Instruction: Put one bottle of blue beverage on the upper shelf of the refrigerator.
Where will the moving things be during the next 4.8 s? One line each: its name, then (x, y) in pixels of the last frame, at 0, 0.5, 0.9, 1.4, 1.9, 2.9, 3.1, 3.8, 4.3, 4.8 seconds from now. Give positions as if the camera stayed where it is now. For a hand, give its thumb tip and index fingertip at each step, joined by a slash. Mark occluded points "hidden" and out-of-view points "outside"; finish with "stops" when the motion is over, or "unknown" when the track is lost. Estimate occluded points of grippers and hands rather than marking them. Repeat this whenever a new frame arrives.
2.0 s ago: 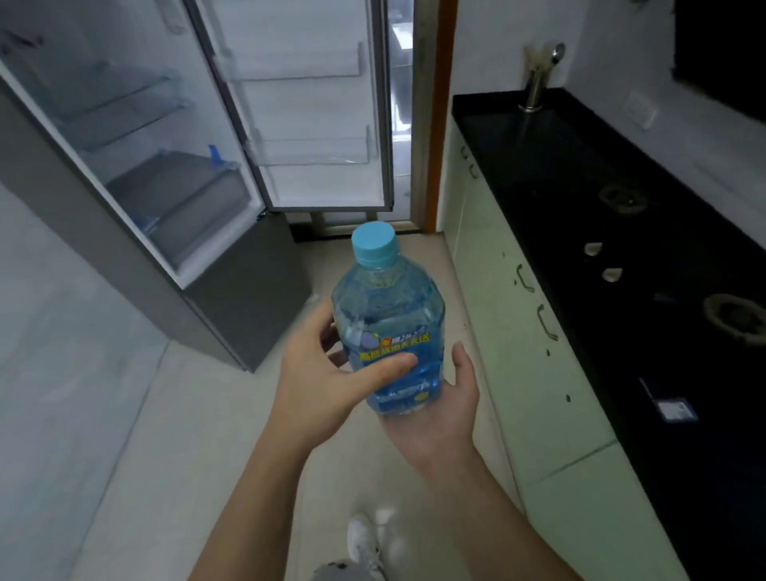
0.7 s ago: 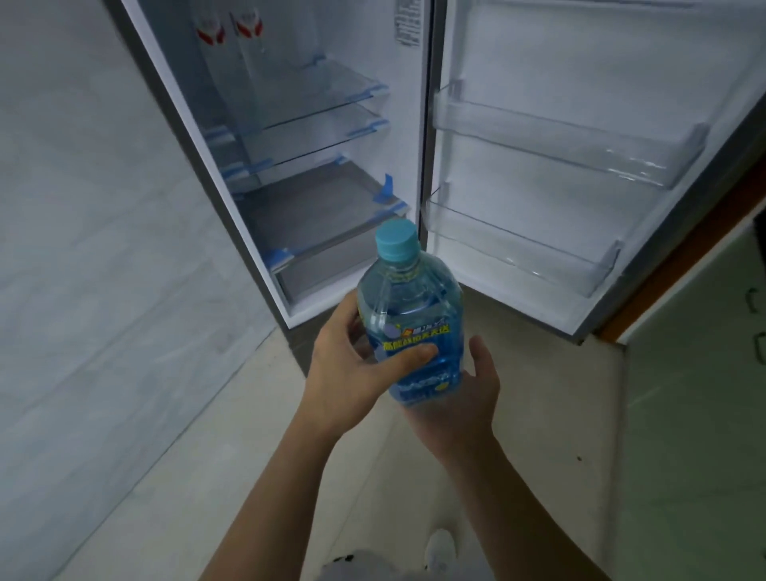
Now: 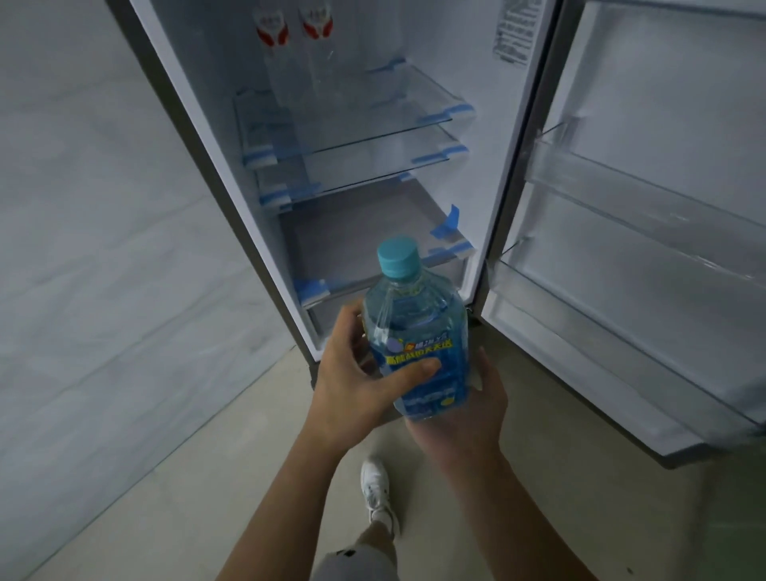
blue beverage bottle: (418, 335) (377, 178) (378, 104) (382, 28) (384, 6) (381, 27) (380, 34) (376, 21) stops
left hand: (437, 365)/(393, 305) (377, 188)/(354, 156) (379, 115)/(351, 82) (389, 26)/outside (398, 6)/outside (397, 49)/(371, 24) (399, 70)/(359, 37) (390, 63)/(358, 39) (379, 166)/(372, 133) (393, 223)/(389, 197)
right hand: (465, 348)/(411, 331) (419, 211)/(384, 195) (412, 144)/(380, 126) (424, 64)/(385, 52) (410, 43)/(403, 51) (404, 110)/(416, 125) (405, 101)/(415, 125) (402, 118)/(417, 117) (401, 152)/(407, 133) (421, 233)/(436, 207)

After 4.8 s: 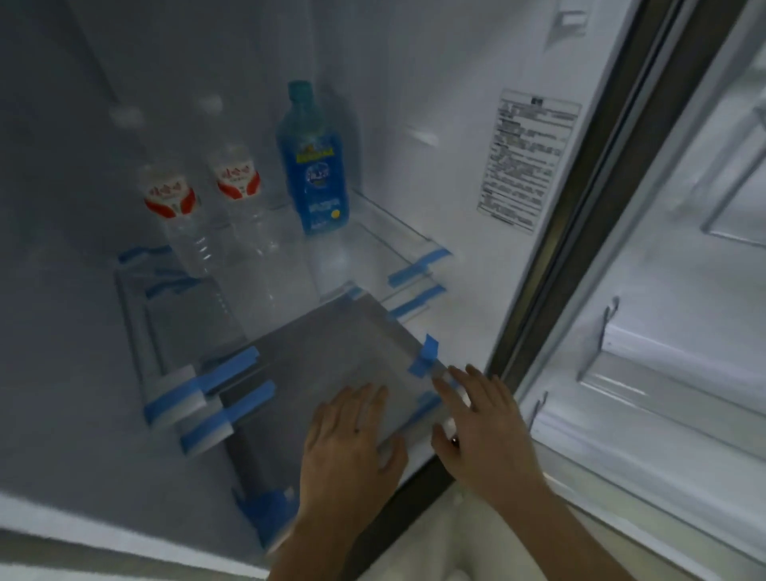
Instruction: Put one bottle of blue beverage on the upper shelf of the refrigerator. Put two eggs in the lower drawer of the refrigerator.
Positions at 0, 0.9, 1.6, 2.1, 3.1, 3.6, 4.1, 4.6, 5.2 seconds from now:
left hand: (400, 445)/(381, 398) outside unknown
right hand: (435, 437)/(441, 389) outside unknown

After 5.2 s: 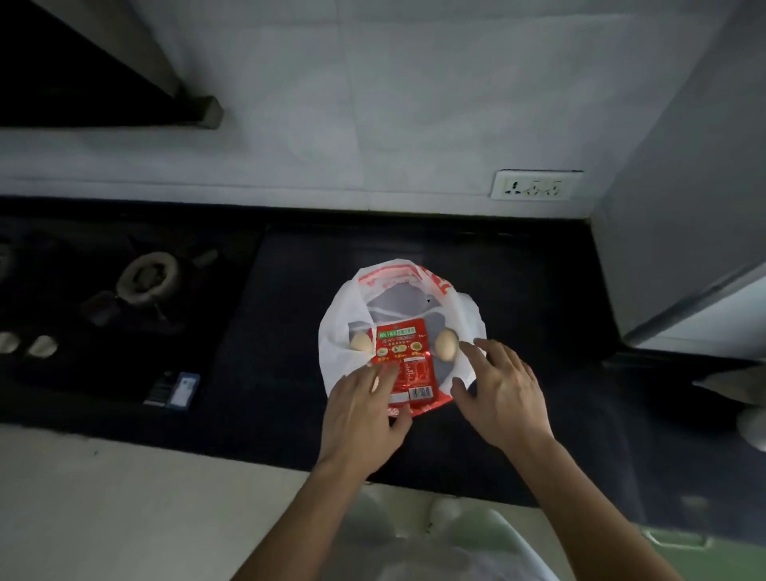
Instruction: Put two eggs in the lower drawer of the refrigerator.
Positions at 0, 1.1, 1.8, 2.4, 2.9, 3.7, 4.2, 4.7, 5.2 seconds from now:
light brown egg: (375, 383) (366, 377) (380, 345) (354, 360) (249, 497) outside outside outside outside
light brown egg: (446, 345) (439, 342) (452, 337) (418, 340) (314, 431) outside outside outside outside
left hand: (410, 406)/(395, 365) (379, 386)/(372, 356) (411, 347)/(401, 335) (387, 358)/(383, 353) (284, 472)/(272, 483) outside outside outside outside
right hand: (456, 388)/(466, 354) (418, 340)/(446, 331) (424, 344)/(434, 328) (389, 349)/(392, 339) (286, 461)/(298, 449) outside outside outside outside

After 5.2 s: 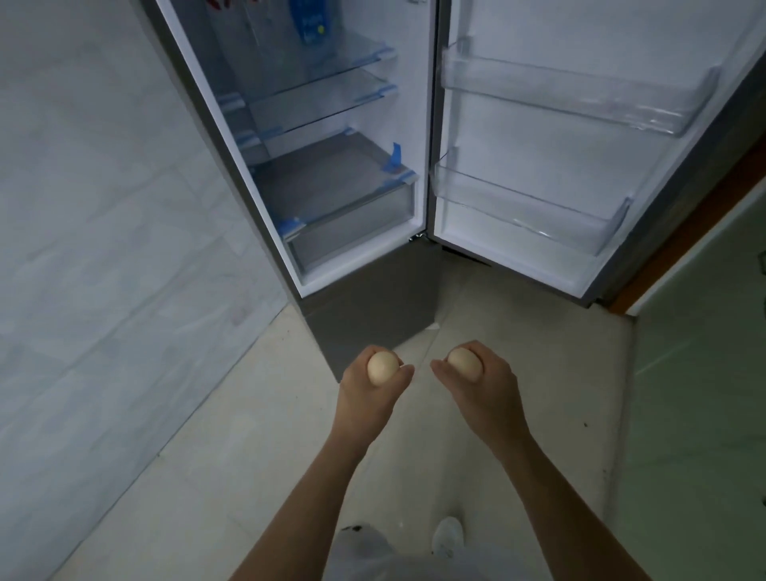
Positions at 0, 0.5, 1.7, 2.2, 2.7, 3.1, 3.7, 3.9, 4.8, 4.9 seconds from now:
light brown egg: (383, 368) (365, 283) (303, 161) (292, 106) (318, 183) (318, 196) (325, 200) stops
light brown egg: (464, 364) (417, 207) (295, 52) outside (336, 99) (332, 127) stops
left hand: (411, 369)/(399, 369) (388, 276)/(378, 281) (318, 155)/(311, 152) (308, 95)/(302, 101) (329, 179)/(314, 181) (332, 186)/(318, 198) (335, 193)/(321, 200) (336, 194)/(321, 200) (336, 196)/(313, 200) (336, 198)/(313, 200)
right hand: (433, 361)/(449, 362) (404, 279)/(418, 281) (326, 155)/(331, 148) (318, 94)/(324, 89) (347, 176)/(352, 169) (344, 193)/(348, 187) (346, 199)/(354, 189) stops

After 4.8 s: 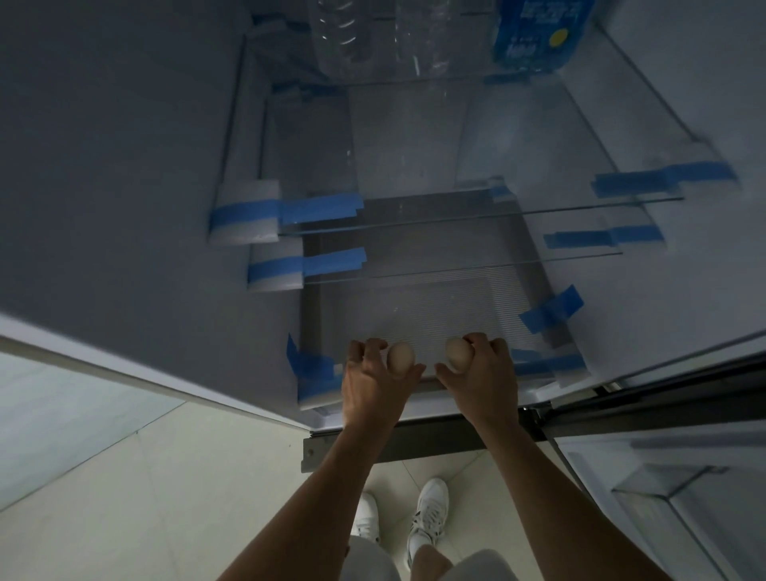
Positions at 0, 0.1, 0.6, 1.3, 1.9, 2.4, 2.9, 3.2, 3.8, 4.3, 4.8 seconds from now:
light brown egg: (458, 353) (459, 354) (467, 356) (375, 307) stops
clear plastic refrigerator drawer: (431, 357) (431, 357) (431, 357) (431, 357) (431, 357) (431, 357) (440, 378) (447, 407) (449, 433) (456, 457) (457, 467)
left hand: (422, 367)/(382, 342) (421, 371)/(382, 343) (410, 394)/(373, 350) (371, 492)/(350, 447) (365, 441)/(361, 389) (372, 450)/(360, 387) (389, 442)/(365, 381) stops
right hand: (436, 370)/(464, 346) (436, 369)/(465, 345) (446, 366)/(476, 338) (492, 436)/(510, 413) (477, 414)/(454, 417) (473, 404)/(441, 401) (475, 407)/(443, 403) (481, 431)/(448, 427) (493, 470)/(456, 463) (501, 506)/(462, 501) (507, 534)/(469, 520)

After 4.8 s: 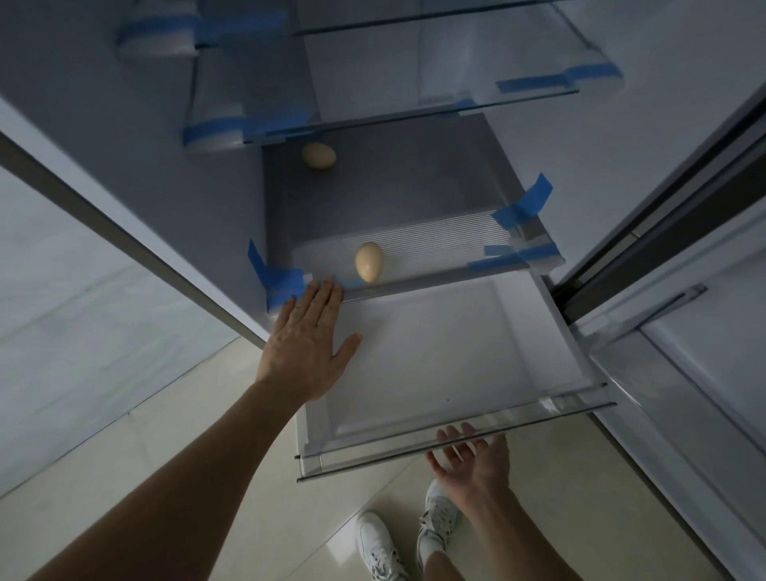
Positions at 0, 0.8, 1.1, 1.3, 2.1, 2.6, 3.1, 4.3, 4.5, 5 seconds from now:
light brown egg: (370, 261) (370, 261) (370, 259) (365, 259) (334, 233) (322, 228) (322, 230) (375, 362) (377, 357) (379, 370)
light brown egg: (318, 155) (318, 155) (318, 155) (318, 155) (318, 155) (318, 155) (321, 168) (437, 340) (431, 342) (430, 359)
left hand: (360, 332)/(335, 280) (371, 282)/(332, 251) (392, 262)/(353, 236) (381, 268)/(356, 255) (353, 240)/(334, 229) (346, 231)/(325, 223) (342, 232)/(324, 222) (398, 368)/(373, 356) (394, 364)/(371, 353) (397, 375)/(373, 371)
right hand: (495, 432)/(457, 424) (494, 343)/(499, 335) (442, 271)/(451, 256) (424, 251)/(437, 224) (363, 147)/(382, 121) (340, 145)/(346, 100) (339, 134)/(351, 112) (423, 360)/(428, 335) (419, 365)/(425, 343) (426, 385)/(433, 362)

